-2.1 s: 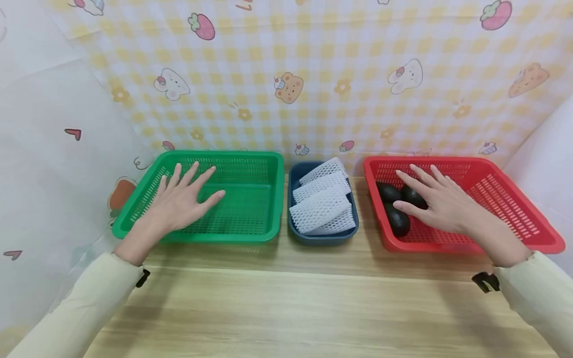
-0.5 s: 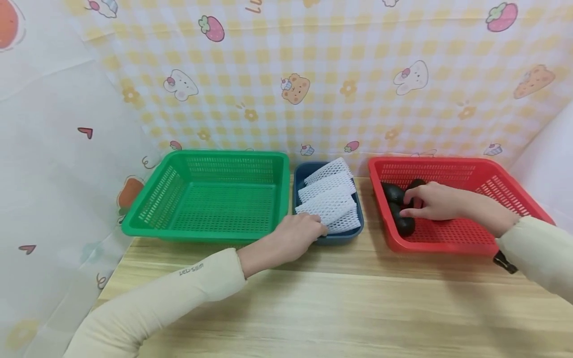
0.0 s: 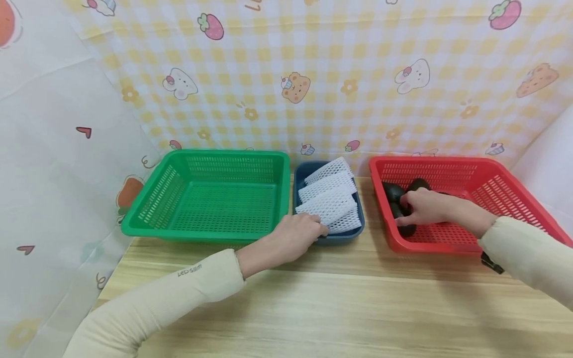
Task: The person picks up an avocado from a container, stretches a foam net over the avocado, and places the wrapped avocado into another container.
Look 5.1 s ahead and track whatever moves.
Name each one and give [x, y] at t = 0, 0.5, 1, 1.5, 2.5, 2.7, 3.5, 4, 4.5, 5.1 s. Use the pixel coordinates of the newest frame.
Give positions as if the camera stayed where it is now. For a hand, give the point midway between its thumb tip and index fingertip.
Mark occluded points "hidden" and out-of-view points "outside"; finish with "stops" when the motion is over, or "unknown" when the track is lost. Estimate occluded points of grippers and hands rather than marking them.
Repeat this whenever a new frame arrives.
dark avocado: [404, 222] [404, 221] [406, 220] [415, 200] [398, 200] [390, 205] [375, 218] [366, 227] [361, 236] [354, 248]
right hand: [397, 221] [396, 218] [399, 217] [411, 206] [393, 205] [386, 212] [370, 225] [363, 230] [357, 238] [349, 253]

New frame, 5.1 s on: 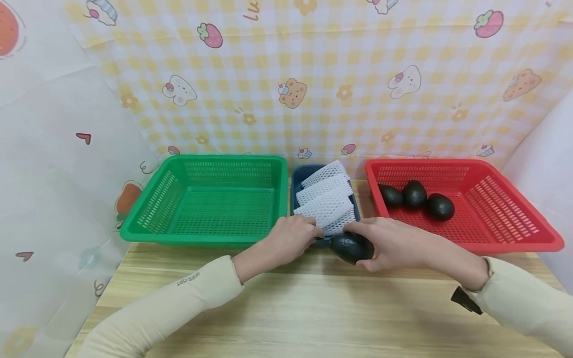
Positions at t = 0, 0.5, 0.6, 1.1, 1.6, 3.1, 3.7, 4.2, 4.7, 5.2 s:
dark avocado: [352, 248] [346, 255] [346, 256] [343, 260] [339, 265] [336, 273] [336, 276] stops
right hand: [347, 253] [342, 258] [342, 259] [340, 263] [336, 268] [331, 273] [333, 275] [336, 272] stops

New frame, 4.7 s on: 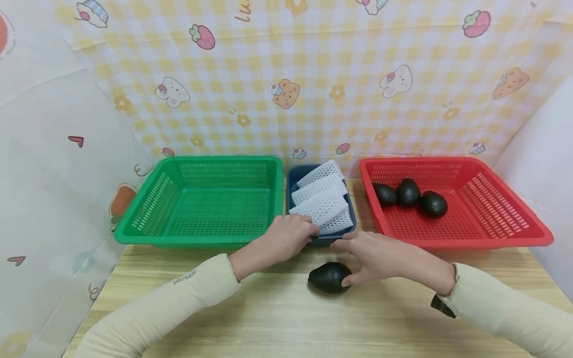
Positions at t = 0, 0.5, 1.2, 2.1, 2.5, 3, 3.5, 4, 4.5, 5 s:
white foam net sleeve: [318, 207] [318, 207] [319, 214] [313, 196] [319, 195] [315, 196] [300, 195] [299, 202] [306, 200] [305, 207]
left hand: [311, 240] [317, 231] [311, 212] [298, 188] [305, 188] [286, 186] [269, 167] [271, 171] [277, 186] [277, 193]
right hand: [335, 270] [334, 271] [330, 278] [335, 240] [342, 197] [341, 194] [325, 225] [324, 238] [334, 214] [331, 269]

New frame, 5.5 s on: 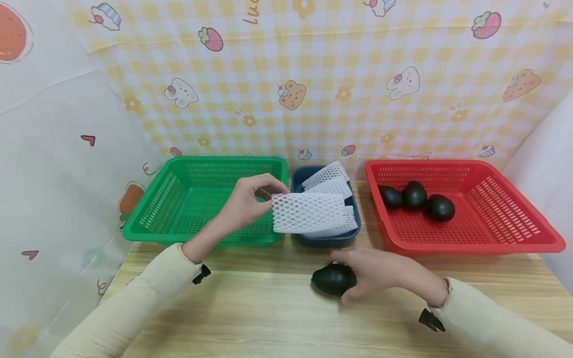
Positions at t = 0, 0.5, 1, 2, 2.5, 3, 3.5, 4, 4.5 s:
dark avocado: [334, 280] [337, 269] [366, 221] [359, 210] [341, 212] [341, 215] [336, 215] [332, 218] [331, 215]
left hand: [281, 197] [280, 197] [276, 196] [281, 198] [284, 200] [282, 204] [309, 219] [306, 219] [305, 217]
right hand: [332, 287] [336, 274] [365, 227] [359, 213] [338, 214] [338, 217] [332, 216] [334, 219] [344, 219]

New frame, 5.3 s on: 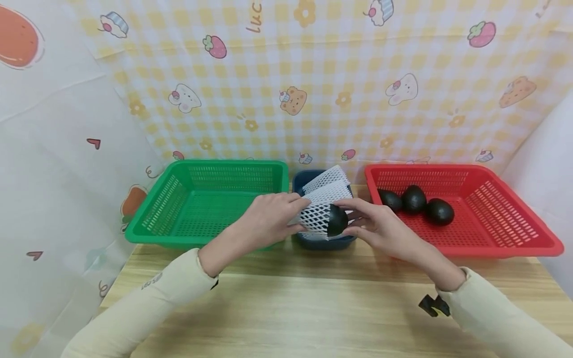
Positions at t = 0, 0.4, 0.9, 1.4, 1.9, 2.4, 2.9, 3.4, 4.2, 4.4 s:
dark avocado: [325, 219] [322, 220] [319, 215] [314, 213] [313, 213] [309, 214] [314, 215] [318, 213] stops
white foam net sleeve: [308, 218] [307, 219] [310, 215] [311, 213] [313, 213] [311, 214] [315, 215] [318, 213] stops
left hand: [304, 220] [302, 220] [308, 216] [312, 216] [316, 216] [311, 214] [316, 217] [320, 215] [283, 218] [289, 217]
right hand: [338, 222] [336, 224] [334, 219] [330, 215] [327, 214] [336, 213] [319, 215] [317, 216] [327, 213] [327, 214]

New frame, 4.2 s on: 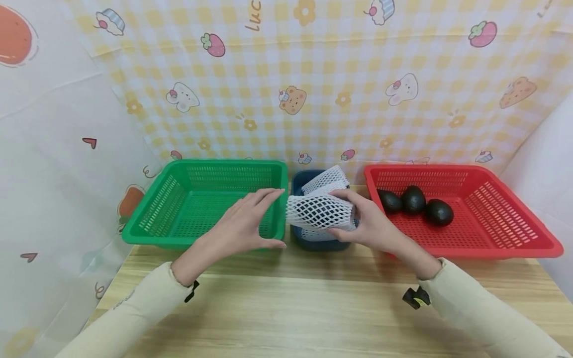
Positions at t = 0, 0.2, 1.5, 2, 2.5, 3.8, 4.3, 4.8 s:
dark avocado: [319, 211] [319, 211] [311, 213] [302, 211] [293, 207] [254, 196] [248, 210] [235, 227]
white foam net sleeve: [319, 211] [319, 211] [313, 213] [305, 211] [296, 207] [257, 196] [251, 210] [237, 227]
left hand: [282, 219] [288, 218] [307, 214] [301, 212] [293, 208] [251, 199] [246, 211] [247, 217]
right hand: [327, 214] [327, 215] [345, 214] [402, 216] [399, 248] [395, 257] [394, 257] unknown

